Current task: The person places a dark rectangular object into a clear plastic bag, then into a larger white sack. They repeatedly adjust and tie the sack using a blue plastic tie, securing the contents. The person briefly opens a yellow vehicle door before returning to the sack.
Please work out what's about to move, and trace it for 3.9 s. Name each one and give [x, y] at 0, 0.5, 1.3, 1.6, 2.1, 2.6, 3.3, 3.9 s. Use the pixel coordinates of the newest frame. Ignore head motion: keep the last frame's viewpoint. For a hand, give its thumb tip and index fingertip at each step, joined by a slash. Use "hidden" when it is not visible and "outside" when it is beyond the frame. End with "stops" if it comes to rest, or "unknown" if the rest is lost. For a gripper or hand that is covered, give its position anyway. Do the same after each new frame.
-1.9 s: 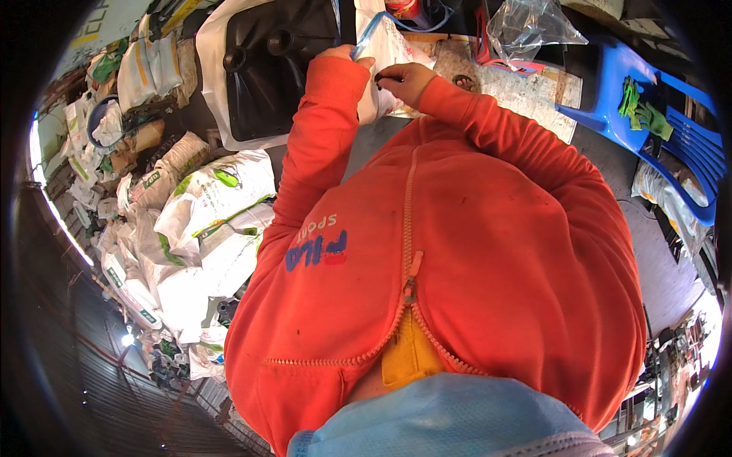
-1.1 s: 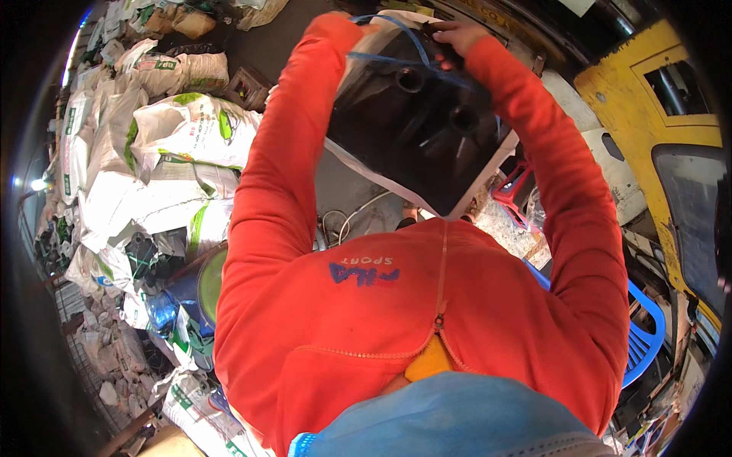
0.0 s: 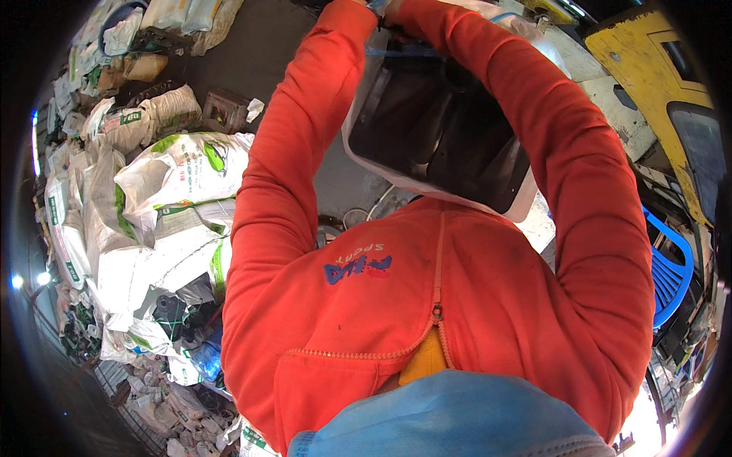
blue plastic tie: [384, 50] [384, 49] [344, 72] [343, 75] [340, 71] [340, 64] [503, 79] [596, 114]
large white woven sack: [440, 120] [440, 115] [453, 125] [454, 126] [452, 129] [447, 125] [456, 104] [456, 104]
small dark cutting tool: hidden hidden [360, 88] [360, 91] [357, 102] [359, 101] [615, 139] [603, 99]
left hand: [364, 17]/[358, 15] [370, 18]/[353, 16] [336, 94]/[328, 93] [338, 94]/[330, 96] [340, 94]/[334, 92] [337, 93]/[326, 91] [527, 165]/[517, 157] [590, 172]/[587, 170]
right hand: [390, 28]/[392, 31] [388, 18]/[392, 22] [364, 82]/[372, 87] [359, 87]/[368, 92] [346, 90]/[357, 94] [362, 90]/[371, 94] [613, 137]/[611, 129] [591, 105]/[597, 97]

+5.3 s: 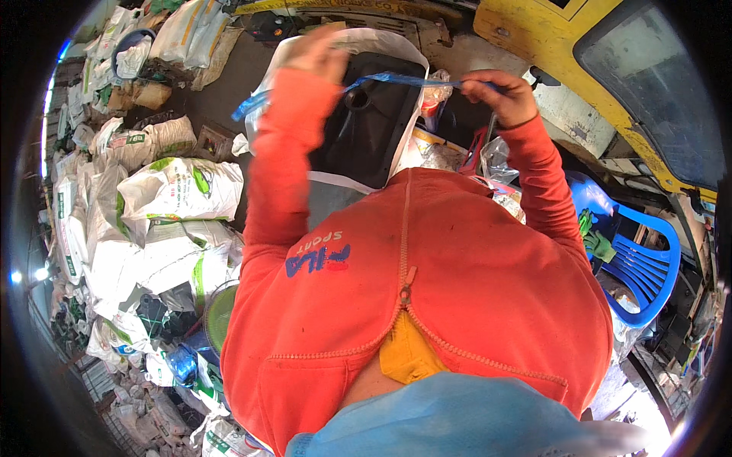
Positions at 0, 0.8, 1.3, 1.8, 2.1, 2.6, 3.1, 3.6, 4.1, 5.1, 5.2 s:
blue plastic tie: [383, 78] [309, 61] [319, 54] [319, 70] [318, 74] [310, 72] [310, 70] [322, 66] [312, 101] [304, 103] [309, 106]
large white woven sack: [349, 109] [338, 109] [338, 112] [344, 114] [337, 114] [332, 116] [335, 114] [343, 109] [342, 113] [345, 111] [346, 109]
left hand: [344, 55]/[337, 37] [386, 66]/[380, 64] [391, 102]/[391, 97] [408, 107]/[408, 108] [395, 122]/[398, 117] [389, 111]/[386, 106] [392, 104]/[388, 106] [416, 111]/[400, 106] [409, 105]/[391, 104] [422, 98]/[418, 92] [425, 101]/[423, 94]
right hand: [469, 89]/[465, 80] [437, 83]/[425, 70] [412, 92]/[412, 90] [410, 94]/[409, 91] [409, 95]/[406, 92] [418, 112]/[414, 102] [411, 116]/[411, 102] [431, 107]/[430, 102] [460, 96]/[454, 92] [420, 67]/[415, 68] [425, 64]/[421, 64]

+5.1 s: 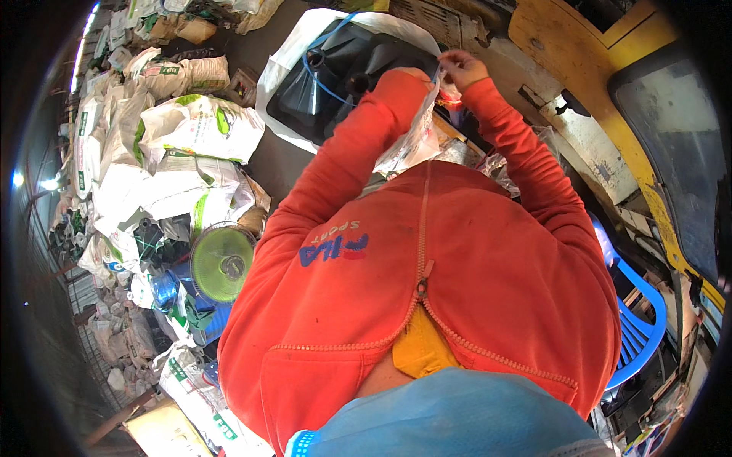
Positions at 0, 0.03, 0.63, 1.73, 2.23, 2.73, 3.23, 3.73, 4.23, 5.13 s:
blue plastic tie: [315, 74] [318, 78] [353, 70] [344, 66] [354, 64] [356, 61] [411, 91] [462, 89] [445, 82] hidden
clear plastic bag: [509, 162] [509, 162] [509, 162] [509, 162] [509, 162] [509, 162] [509, 162] [521, 166] [522, 165] [455, 136]
left hand: [431, 93]/[429, 85] [432, 96]/[433, 88] [424, 89]/[424, 86] [428, 76]/[424, 71] [424, 78]/[426, 82] [421, 78]/[422, 78] [424, 110]/[428, 84] [484, 47]/[532, 36] [457, 153]/[473, 141] [436, 12]/outside
right hand: [440, 60]/[436, 61] [445, 59]/[442, 58] [442, 88]/[443, 88] [428, 66]/[426, 69] [429, 88]/[435, 75] [439, 82]/[442, 77] [494, 90]/[490, 91] [523, 170]/[524, 164] [545, 178]/[552, 176] [621, 91]/[592, 43]

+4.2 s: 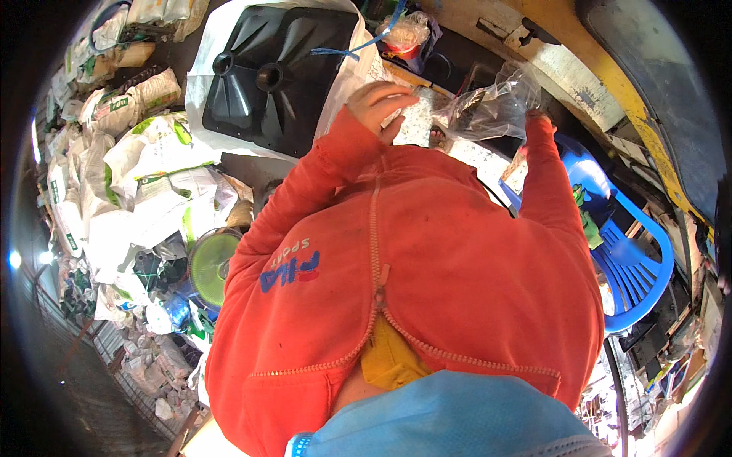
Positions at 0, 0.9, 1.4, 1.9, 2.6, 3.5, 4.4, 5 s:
clear plastic bag: [492, 105] [370, 122] [134, 246] [152, 167] [123, 243] [215, 93] [228, 79] [260, 69]
left hand: [402, 118]/[417, 100] [239, 4]/outside [115, 112]/[79, 95] [169, 58]/[148, 29] [155, 114]/[158, 64] [233, 31]/[227, 16] [245, 43]/[252, 35] unknown
right hand: [521, 114]/[530, 110] [595, 18]/outside outside [370, 53]/[349, 46] [229, 99]/[219, 78] [351, 18]/[353, 7] [347, 16]/outside [360, 88]/[368, 65]

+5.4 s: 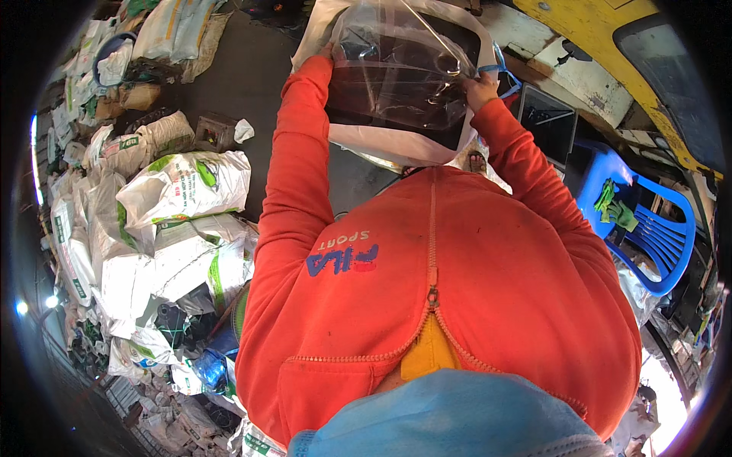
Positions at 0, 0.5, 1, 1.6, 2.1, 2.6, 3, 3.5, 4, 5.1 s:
blue plastic tie: [503, 71] [503, 71] [503, 71] hidden hidden hidden hidden hidden [503, 61] [546, 76]
right hand: [461, 81]/[467, 71] [459, 85]/[471, 79] [459, 97]/[466, 86] [406, 25]/[411, 21] [421, 8]/[427, 5] outside [369, 9]/[362, 1] [350, 10]/[341, 3] [509, 75]/[500, 78] unknown

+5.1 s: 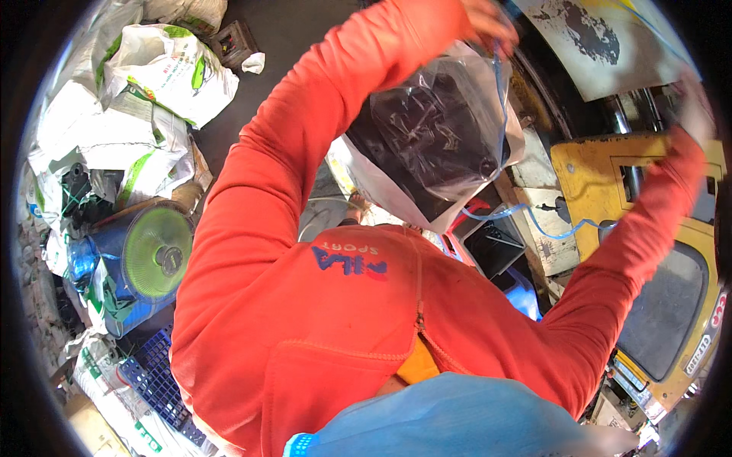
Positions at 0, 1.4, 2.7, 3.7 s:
blue plastic tie: [538, 223] [439, 132] [465, 109] [452, 93]
left hand: [493, 49]/[495, 56] [409, 43]/[408, 45] [421, 60]/[422, 62] [394, 21]/[392, 19]
right hand: [645, 58]/[644, 52] [413, 57]/[420, 59] [415, 58]/[416, 63] [445, 56]/[445, 55]

